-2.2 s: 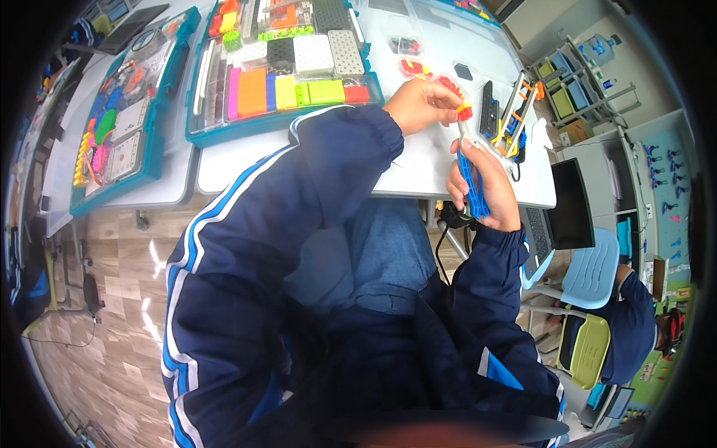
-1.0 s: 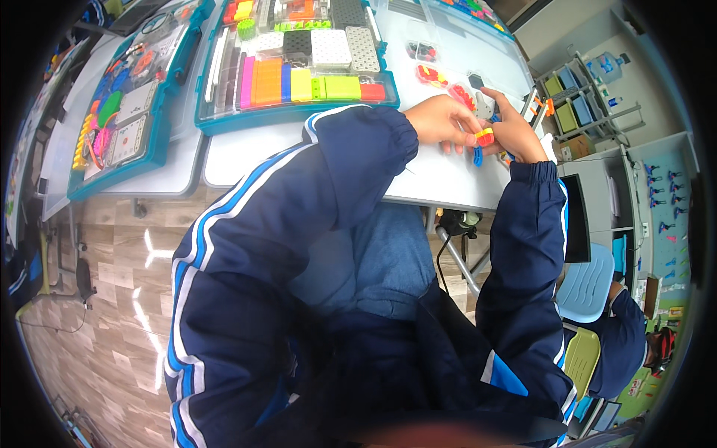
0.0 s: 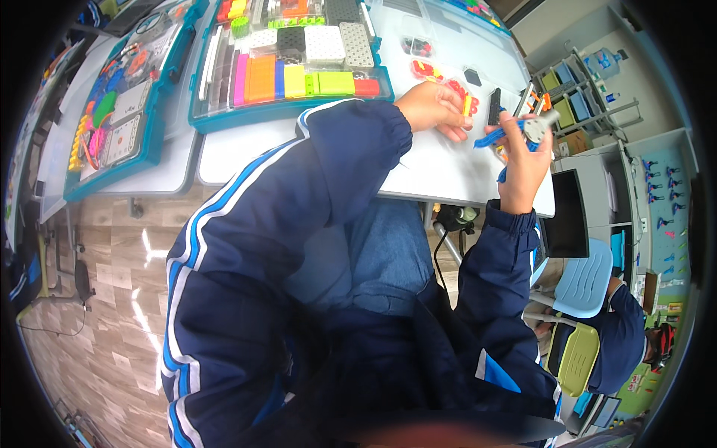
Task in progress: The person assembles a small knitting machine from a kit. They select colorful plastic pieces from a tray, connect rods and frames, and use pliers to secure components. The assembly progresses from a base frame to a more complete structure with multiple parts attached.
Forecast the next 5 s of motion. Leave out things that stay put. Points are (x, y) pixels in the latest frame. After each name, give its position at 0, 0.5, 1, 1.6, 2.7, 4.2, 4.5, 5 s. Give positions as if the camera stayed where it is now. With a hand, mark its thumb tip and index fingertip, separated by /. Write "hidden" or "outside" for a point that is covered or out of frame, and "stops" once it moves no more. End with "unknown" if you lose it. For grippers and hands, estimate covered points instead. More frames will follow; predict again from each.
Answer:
blue-handled gray pliers: (524, 134) (503, 63) (501, 75) (502, 77) (520, 82) (477, 71) stops
short yellow plastic beam: (467, 105) (463, 93) (463, 110) (464, 118) (459, 113) (448, 74) stops
left hand: (468, 120)/(467, 113) (470, 93)/(470, 98) (473, 110)/(470, 116) (473, 114)/(471, 116) (466, 113)/(466, 110) (442, 60)/(448, 79) (443, 58)/(446, 69) (441, 53)/(450, 66)
right hand: (505, 116)/(517, 116) (517, 40)/(509, 47) (521, 48)/(503, 60) (526, 49)/(506, 62) (543, 59)/(524, 65) (449, 61)/(448, 63) (448, 61)/(447, 62) (453, 55)/(450, 57)

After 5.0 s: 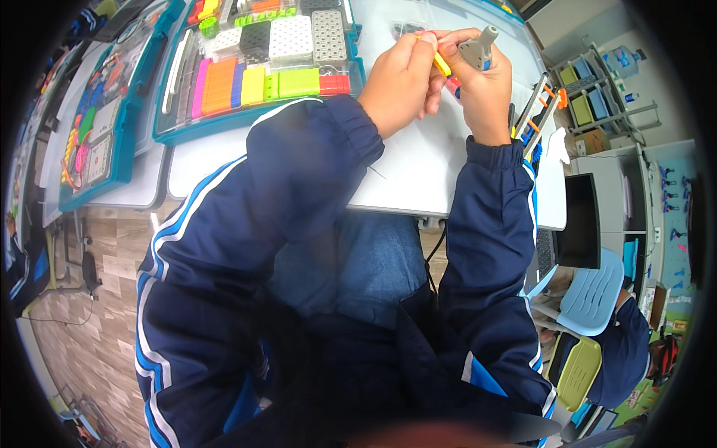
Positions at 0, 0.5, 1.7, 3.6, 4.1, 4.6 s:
blue-handled gray pliers: (475, 56) (461, 57) (464, 59) (472, 79) (458, 73) (455, 74)
short yellow plastic beam: (438, 60) (422, 57) (424, 58) (420, 66) (427, 76) (428, 75)
left hand: (429, 38)/(444, 55) (417, 34)/(439, 57) (419, 35)/(439, 61) (413, 47)/(427, 73) (425, 52)/(435, 79) (424, 88)/(426, 77)
right hand: (444, 41)/(441, 44) (429, 41)/(431, 46) (432, 41)/(432, 53) (457, 36)/(458, 59) (448, 33)/(436, 50) (447, 35)/(427, 44)

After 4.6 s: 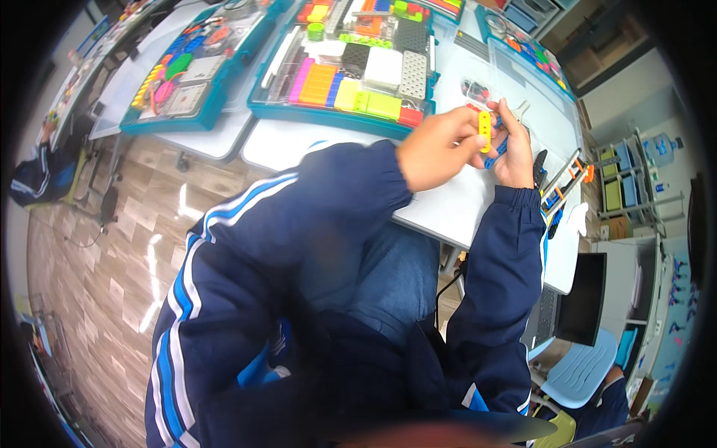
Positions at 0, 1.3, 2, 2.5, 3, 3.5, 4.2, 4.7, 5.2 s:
blue-handled gray pliers: (504, 134) (403, 55) (405, 55) (391, 55) (392, 54) (397, 76) (390, 74) (389, 71) (390, 66)
short yellow plastic beam: (484, 130) (344, 153) (343, 154) (344, 156) (321, 145) (277, 88) stops
left hand: (479, 139)/(481, 131) (348, 168)/(348, 147) (343, 169)/(349, 146) (342, 171)/(349, 148) (314, 150)/(315, 136) (280, 87)/(280, 76) (282, 93)/(280, 84) stops
right hand: (505, 100)/(487, 104) (374, 60)/(380, 65) (398, 20)/(390, 41) (371, 29)/(380, 24) (376, 23)/(381, 31) (377, 85)/(378, 83) (370, 91)/(378, 83) stops

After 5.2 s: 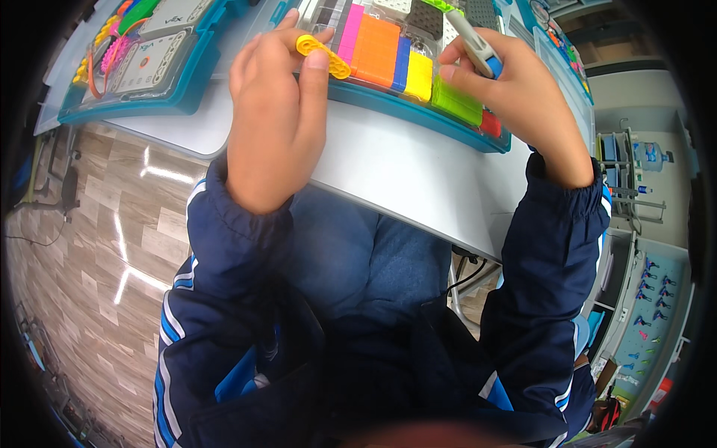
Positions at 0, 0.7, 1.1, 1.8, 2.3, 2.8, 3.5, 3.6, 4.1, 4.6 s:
blue-handled gray pliers: (479, 52) (429, 96) (515, 50) (473, 54) (481, 61) (579, 191) (557, 273) (553, 271) (544, 270) (557, 270)
short yellow plastic beam: (324, 56) (344, 102) (463, 53) (440, 73) (436, 80) stops
partly built knitting machine frame: (593, 195) (593, 195) (593, 195) (593, 195) (593, 195) (593, 195) (593, 195) (593, 195) (598, 239) (599, 243)
left hand: (324, 57)/(320, 42) (343, 113)/(338, 93) (351, 82)/(332, 42) (367, 91)/(331, 43) (366, 96)/(333, 45) (354, 94)/(330, 45) (507, 235)/(515, 228) (532, 245)/(537, 237) (542, 211)/(556, 212) (544, 205)/(553, 215)
right hand: (447, 72)/(452, 66) (385, 114)/(384, 86) (468, 65)/(474, 69) (450, 73)/(464, 75) (443, 73)/(470, 88) (545, 173)/(542, 183) (551, 262)/(550, 267) (547, 262)/(545, 266) (538, 262)/(537, 265) (552, 259)/(557, 261)

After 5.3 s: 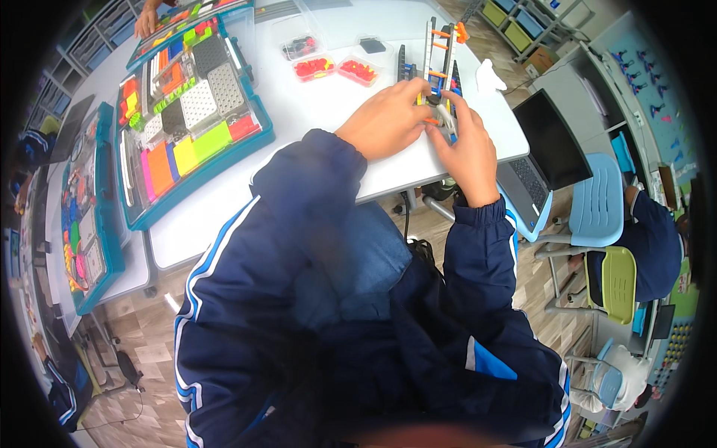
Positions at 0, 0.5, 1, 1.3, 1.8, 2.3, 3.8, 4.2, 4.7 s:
blue-handled gray pliers: (446, 121) (441, 124) (441, 124) (442, 128) (440, 126) (440, 130) (441, 137) (440, 137) (448, 139)
right hand: (435, 128)/(447, 95) (436, 128)/(443, 101) (436, 128)/(444, 102) (436, 129)/(440, 108) (436, 130)/(439, 113) (442, 132)/(442, 114) (442, 138)/(439, 120) stops

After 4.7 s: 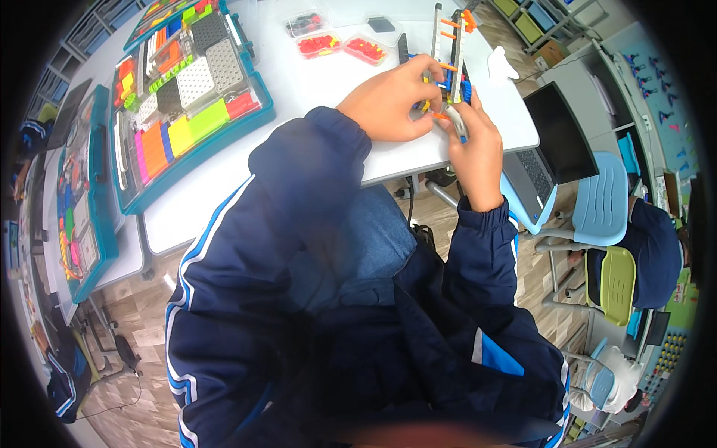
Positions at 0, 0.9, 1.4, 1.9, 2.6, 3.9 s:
blue-handled gray pliers: (458, 124) (489, 65) (419, 27) (408, 18) (418, 18) (420, 14)
partly built knitting machine frame: (444, 69) (437, 89) (395, 101) (386, 100) (384, 97) (388, 102)
left hand: (428, 116)/(431, 110) (427, 114)/(421, 109) (383, 14)/(373, 28) (369, 12)/(385, 22) (373, 2)/(395, 22) (377, 12)/(399, 33)
right hand: (450, 122)/(452, 106) (474, 15)/(463, 29) (386, 5)/(376, 14) (373, 2)/(376, 20) (384, 1)/(388, 16) outside/(391, 10)

